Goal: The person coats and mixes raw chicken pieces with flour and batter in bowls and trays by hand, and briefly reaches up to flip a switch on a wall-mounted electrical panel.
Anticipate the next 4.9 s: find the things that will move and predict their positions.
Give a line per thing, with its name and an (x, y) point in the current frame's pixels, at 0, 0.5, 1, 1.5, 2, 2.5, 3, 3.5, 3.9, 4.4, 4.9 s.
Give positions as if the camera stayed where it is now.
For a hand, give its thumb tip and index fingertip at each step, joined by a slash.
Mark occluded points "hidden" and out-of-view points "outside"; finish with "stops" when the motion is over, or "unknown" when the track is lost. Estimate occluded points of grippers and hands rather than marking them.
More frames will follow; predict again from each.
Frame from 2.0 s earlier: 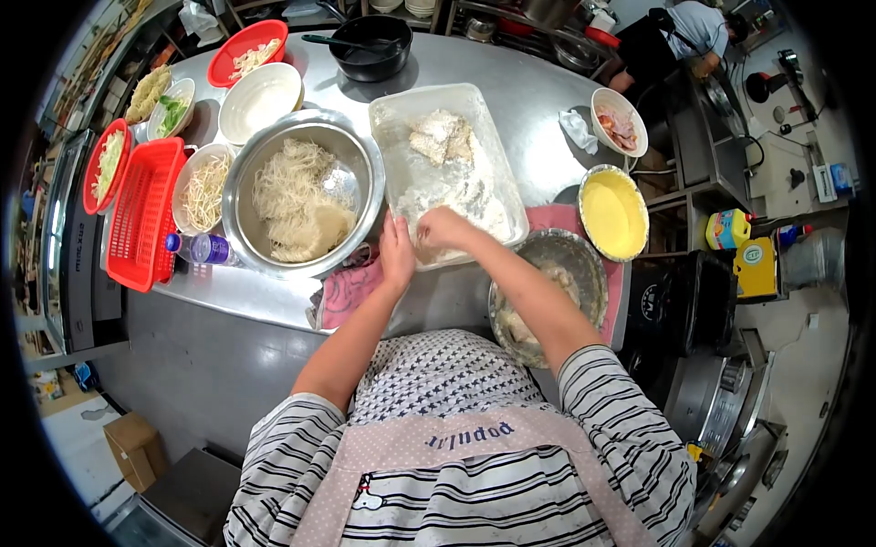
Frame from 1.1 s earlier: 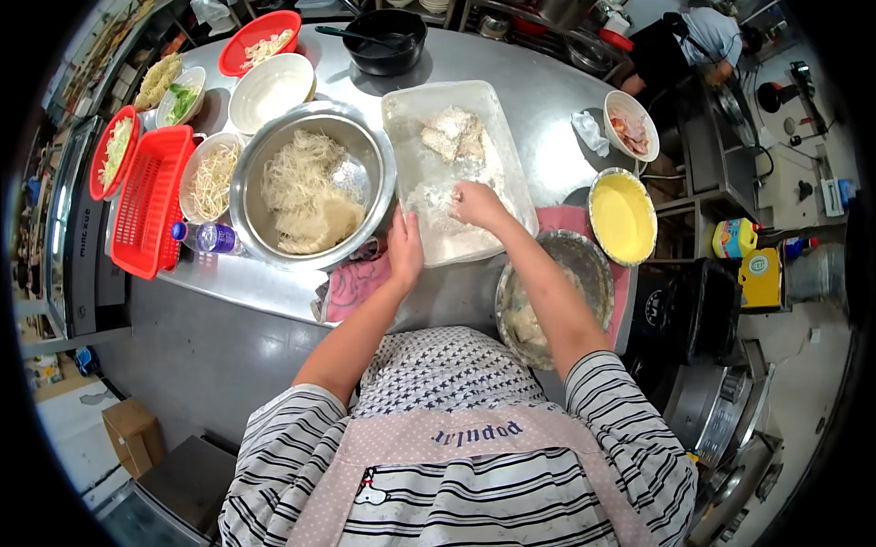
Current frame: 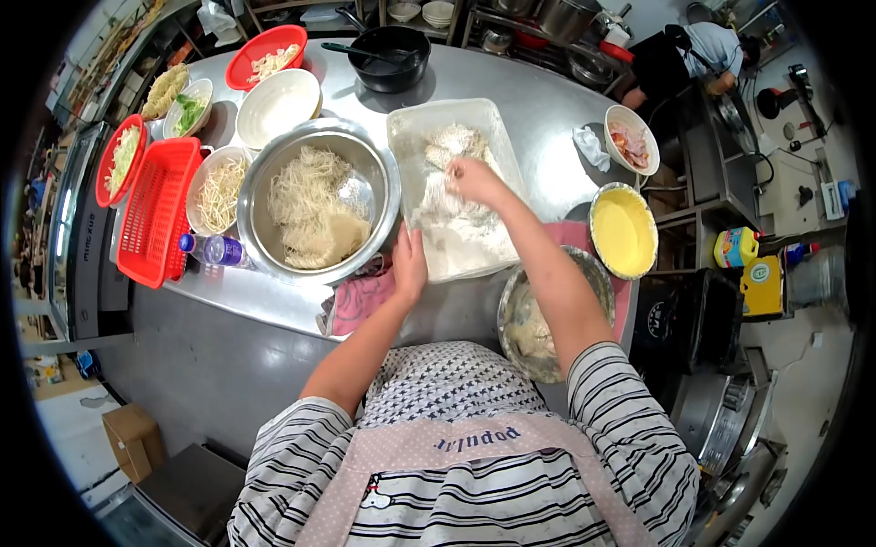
raw chicken piece: (439, 196) (447, 144) stops
raw chicken piece: hidden hidden hidden hidden (553, 303) (541, 309) (549, 292) (527, 319) (552, 303) (547, 245) (451, 239)
right hand: (447, 189)/(448, 177) (545, 217)/(542, 214) (562, 330)/(560, 323) (560, 334)/(555, 326) (560, 311)/(562, 298) (537, 304)/(539, 295) (555, 296)/(556, 284) (510, 335)/(511, 328) (573, 303)/(575, 302) (554, 244)/(556, 243) (481, 236)/(483, 235)

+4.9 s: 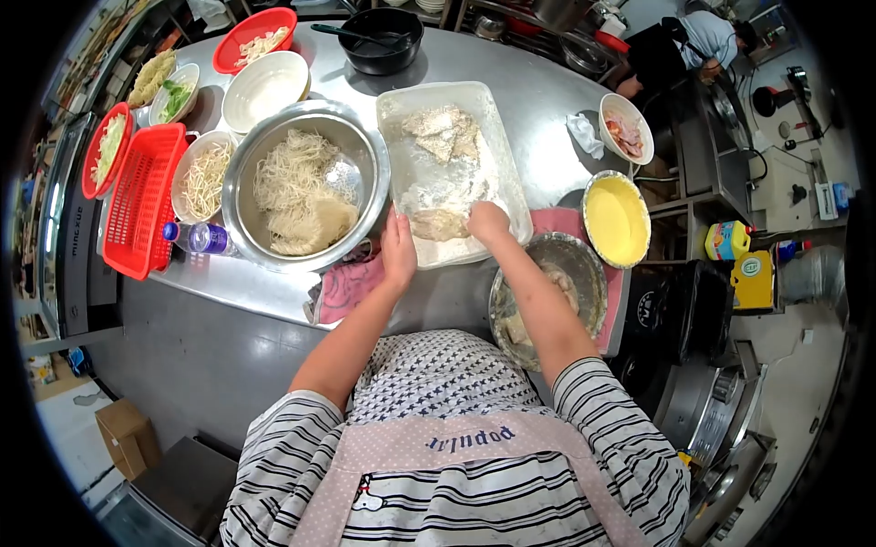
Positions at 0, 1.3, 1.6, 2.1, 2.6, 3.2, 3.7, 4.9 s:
raw chicken piece: (441, 224) (433, 179) (442, 128) stops
raw chicken piece: hidden hidden hidden (553, 301) (532, 270) (524, 266) stops
raw chicken piece: hidden hidden hidden hidden hidden (516, 318) (532, 315) (544, 281)
right hand: (473, 222)/(474, 221) (449, 163)/(448, 154) (514, 135)/(512, 135) (547, 328)/(558, 305) (547, 271)/(544, 255) (517, 332)/(519, 325) (539, 308)/(537, 302) (556, 279)/(548, 270)

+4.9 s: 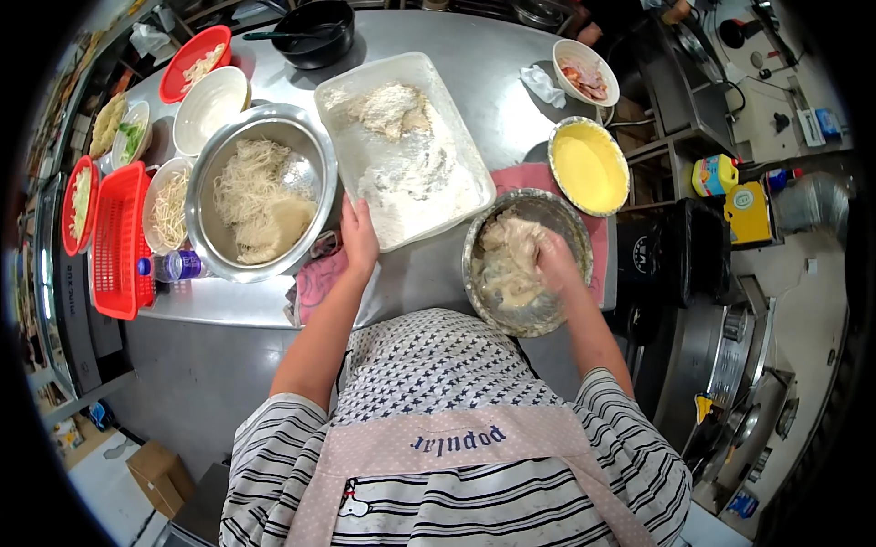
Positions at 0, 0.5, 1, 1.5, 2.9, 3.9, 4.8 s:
raw chicken piece: (519, 242) (395, 214) (388, 205) (393, 208) (391, 208) (393, 220) (386, 108)
right hand: (530, 237)/(521, 230) (412, 222)/(408, 225) (397, 208)/(387, 200) (409, 203)/(407, 198) (401, 207)/(400, 199) (407, 221)/(396, 212) (512, 213)/(502, 205)

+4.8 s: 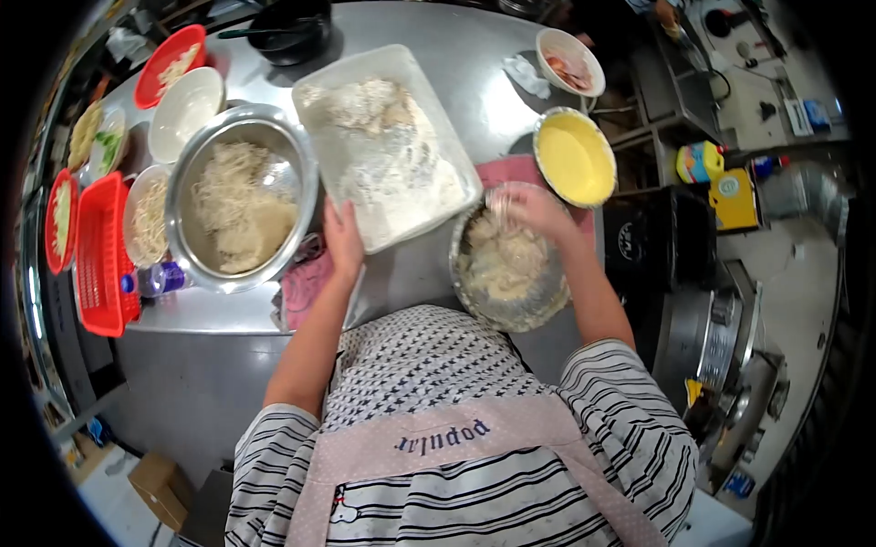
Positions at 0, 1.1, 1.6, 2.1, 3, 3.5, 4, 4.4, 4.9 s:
raw chicken piece: hidden (533, 249) (501, 256) (502, 267) (501, 266) (498, 279) (514, 245) (462, 162) (373, 205)
right hand: (498, 208)/(488, 201) (550, 245)/(547, 232) (508, 258)/(505, 248) (512, 294)/(510, 286) (502, 272)/(507, 264) (497, 299)/(495, 293) (532, 237)/(530, 234) (467, 164)/(462, 155) (393, 227)/(390, 223)

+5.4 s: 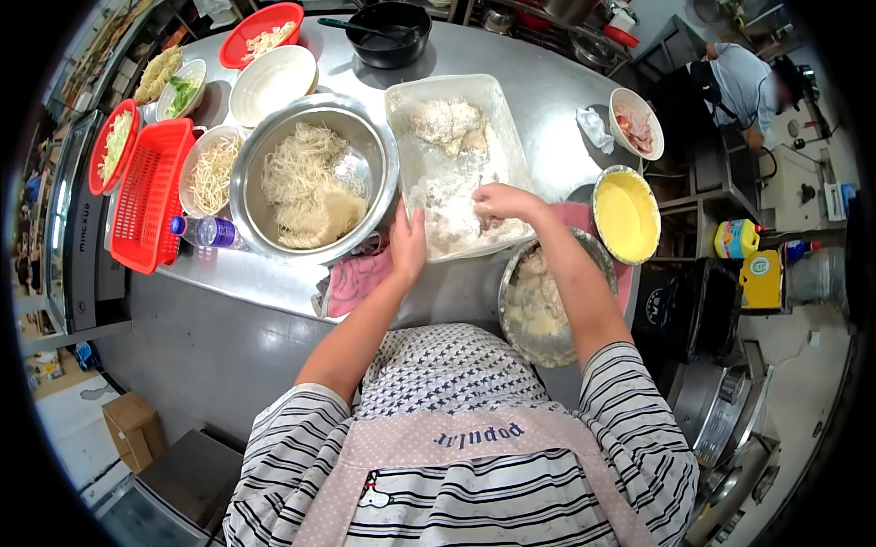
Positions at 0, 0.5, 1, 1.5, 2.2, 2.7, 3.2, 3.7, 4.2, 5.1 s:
raw chicken piece: (457, 220) (456, 221) (446, 123) stops
raw chicken piece: hidden hidden hidden (564, 290) (562, 303) (538, 302) (554, 294) (544, 309) (550, 304) (543, 319)
right hand: (478, 213)/(475, 210) (480, 220)/(477, 209) (507, 120)/(507, 109) (572, 310)/(579, 304) (569, 309)/(569, 301) (546, 320)/(550, 311) (567, 296)/(563, 289) (532, 325)/(535, 324) (570, 306)/(573, 302) (557, 329)/(553, 319)

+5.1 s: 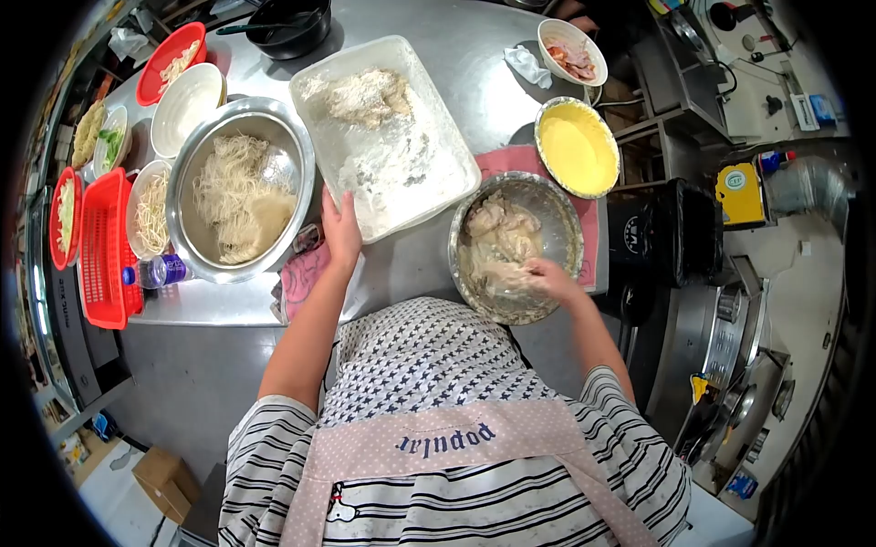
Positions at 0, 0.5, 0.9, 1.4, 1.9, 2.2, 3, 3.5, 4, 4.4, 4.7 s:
raw chicken piece: (505, 275) (486, 268) (514, 264) (460, 180) (383, 202) (388, 209) (363, 116) (359, 92) stops
raw chicken piece: hidden hidden hidden hidden hidden hidden hidden (520, 241) (520, 238) (501, 275) (497, 272)
right hand: (523, 283)/(517, 272) (481, 285)/(483, 276) (533, 258)/(534, 254) (477, 183)/(479, 176) (393, 203)/(400, 197) (387, 207)/(394, 203) (377, 106)/(383, 105) (512, 209)/(516, 210) (528, 247)/(532, 234) (517, 276)/(524, 265) (509, 284)/(516, 277)

